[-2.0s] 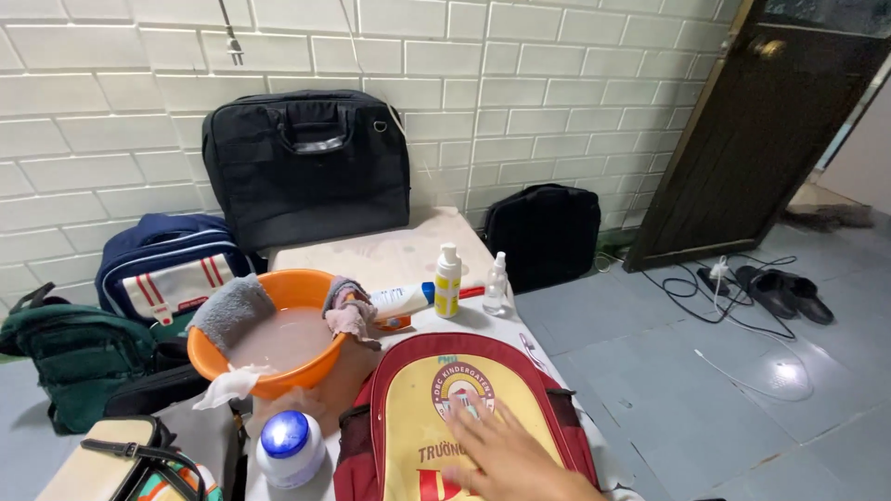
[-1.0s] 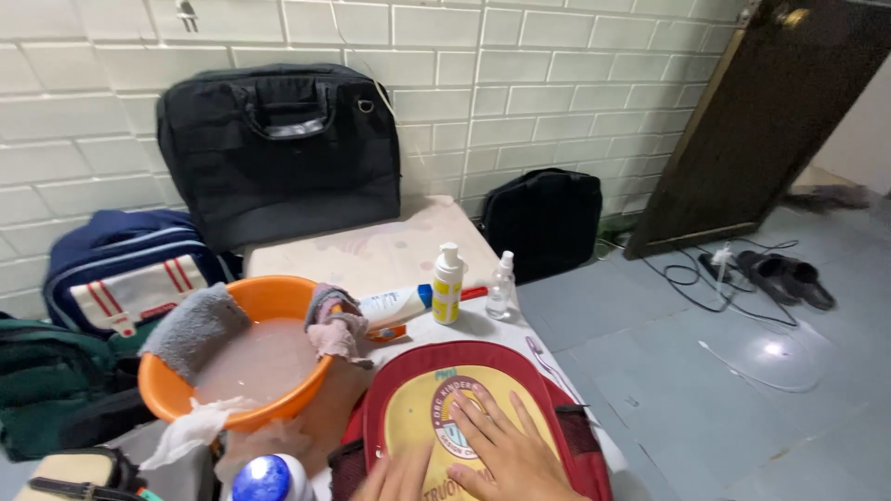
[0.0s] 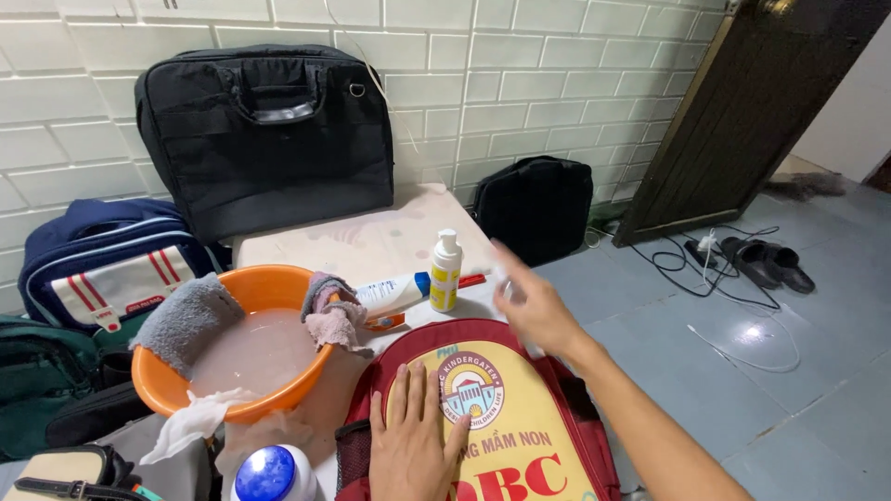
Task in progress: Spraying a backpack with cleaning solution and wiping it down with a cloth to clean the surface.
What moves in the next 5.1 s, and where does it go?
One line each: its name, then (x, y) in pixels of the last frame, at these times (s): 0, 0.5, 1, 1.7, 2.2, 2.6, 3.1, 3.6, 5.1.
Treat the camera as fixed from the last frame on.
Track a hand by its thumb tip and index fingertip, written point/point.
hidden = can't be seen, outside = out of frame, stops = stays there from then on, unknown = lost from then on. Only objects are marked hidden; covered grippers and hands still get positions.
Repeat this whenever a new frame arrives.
red and yellow backpack: (473, 424) (473, 424) (473, 424) (473, 424) (473, 424) (473, 424) (473, 424) (465, 441) (465, 445)
small clear spray bottle: (512, 295) (495, 379) (509, 389) (527, 392) (528, 413) (528, 417) (573, 441) (555, 456) (648, 426)
left hand: (468, 417)/(427, 376) (467, 420)/(428, 380) (466, 421)/(427, 382) (446, 415)/(424, 379) (422, 421)/(410, 382) (422, 418)/(412, 386) (421, 412)/(410, 386) (405, 395)/(385, 391) (378, 394)/(367, 394)
right hand: (500, 301)/(495, 248) (492, 402)/(473, 346) (497, 396)/(489, 356) (516, 411)/(524, 342) (523, 441)/(505, 371) (515, 442)/(506, 375) (567, 462)/(544, 394) (550, 474)/(529, 398) (635, 436)/(622, 390)

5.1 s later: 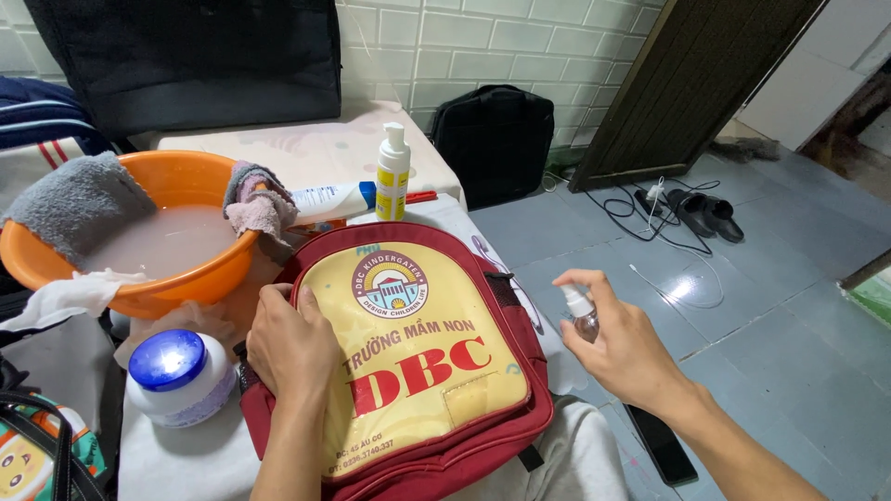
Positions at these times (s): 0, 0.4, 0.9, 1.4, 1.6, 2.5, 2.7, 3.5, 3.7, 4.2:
red and yellow backpack: (404, 355) (402, 357) (404, 348) (399, 345) (398, 353) (419, 376) (428, 374) (434, 363) stops
small clear spray bottle: (583, 317) (529, 238) (468, 259) (468, 280) (455, 297) (458, 303) (455, 301) (375, 410) (367, 418) (386, 478)
left hand: (303, 292)/(291, 294) (302, 294)/(287, 298) (347, 293)/(311, 279) (393, 340)/(395, 331) (388, 334)/(387, 325) (333, 451)/(270, 416) outside outside outside/(449, 497) outside/(443, 479)
right hand: (570, 326)/(560, 282) (524, 248)/(516, 211) (436, 241)/(441, 185) (458, 267)/(464, 211) (446, 316)/(445, 225) (448, 332)/(442, 251) (449, 334)/(441, 252) (398, 457)/(326, 375) (391, 460)/(318, 388) outside/(333, 448)

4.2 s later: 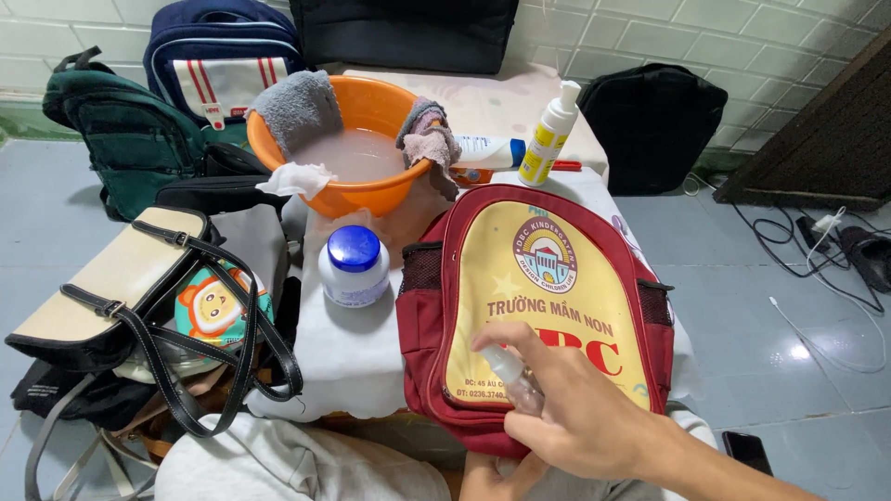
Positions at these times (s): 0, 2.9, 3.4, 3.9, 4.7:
red and yellow backpack: (537, 320) hidden hidden (557, 226) (558, 291)
small clear spray bottle: (518, 384) (657, 212) (703, 215) (836, 202) (742, 279)
right hand: (525, 414)/(478, 346) (652, 245)/(640, 173) (679, 240)/(685, 169) (775, 207)/(827, 96) (718, 279)/(730, 214)

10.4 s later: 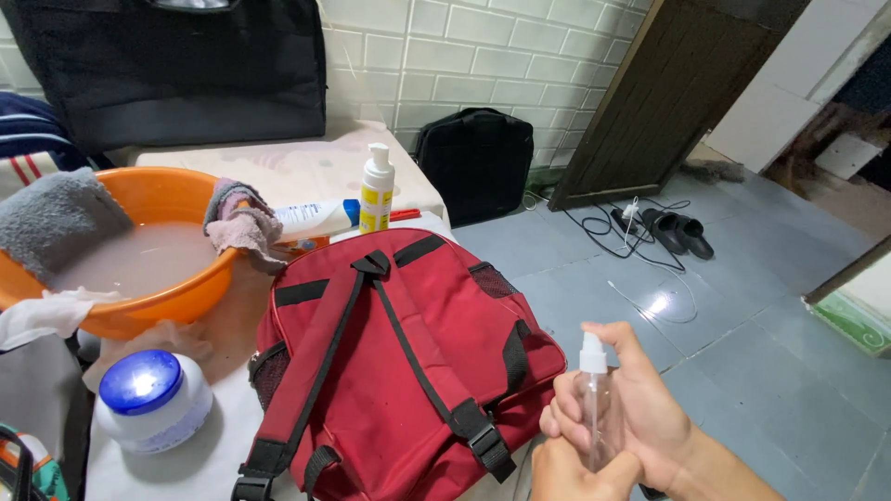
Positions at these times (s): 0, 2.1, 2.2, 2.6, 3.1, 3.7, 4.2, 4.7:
small clear spray bottle: (596, 404) (448, 466) (454, 442) (457, 335) (530, 275) (489, 184) (410, 121) (399, 146)
right hand: (595, 321)/(580, 412) (448, 357)/(454, 483) (436, 345)/(446, 462) (457, 238)/(451, 330) (527, 204)/(516, 269) (501, 167)/(497, 198) (403, 123)/(424, 131) (407, 174)/(432, 152)

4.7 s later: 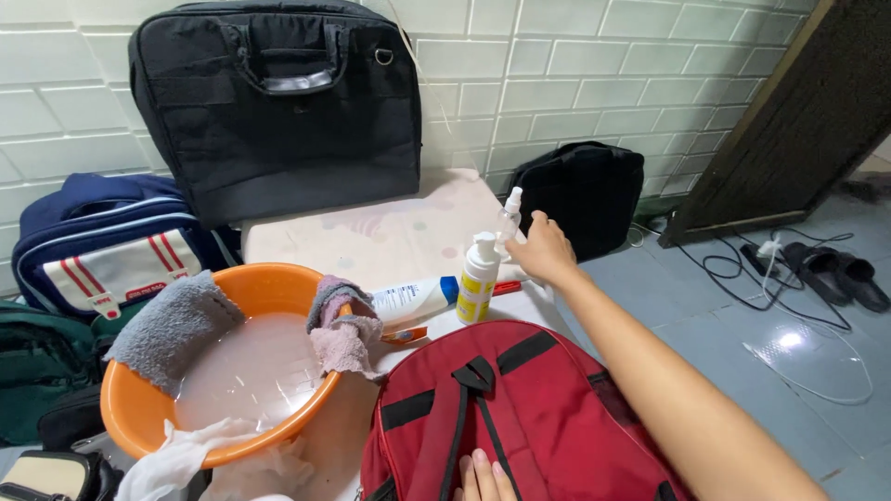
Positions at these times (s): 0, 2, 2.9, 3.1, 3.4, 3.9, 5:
white wet wipe: (181, 456) (289, 393) (299, 318) (255, 347) (225, 388) (233, 283) (265, 328)
white wet wipe: (265, 470) (265, 470) outside outside (167, 420) hidden hidden
left hand: (501, 462)/(501, 462) outside outside outside (170, 414)/(133, 425) (149, 390)/(124, 360) (145, 399)/(143, 384)
right hand: (509, 244)/(539, 218) (256, 395)/(242, 385) (267, 332)/(248, 298) (211, 324)/(176, 364) (123, 361)/(130, 389) (133, 281)/(141, 297) (189, 316)/(214, 243)

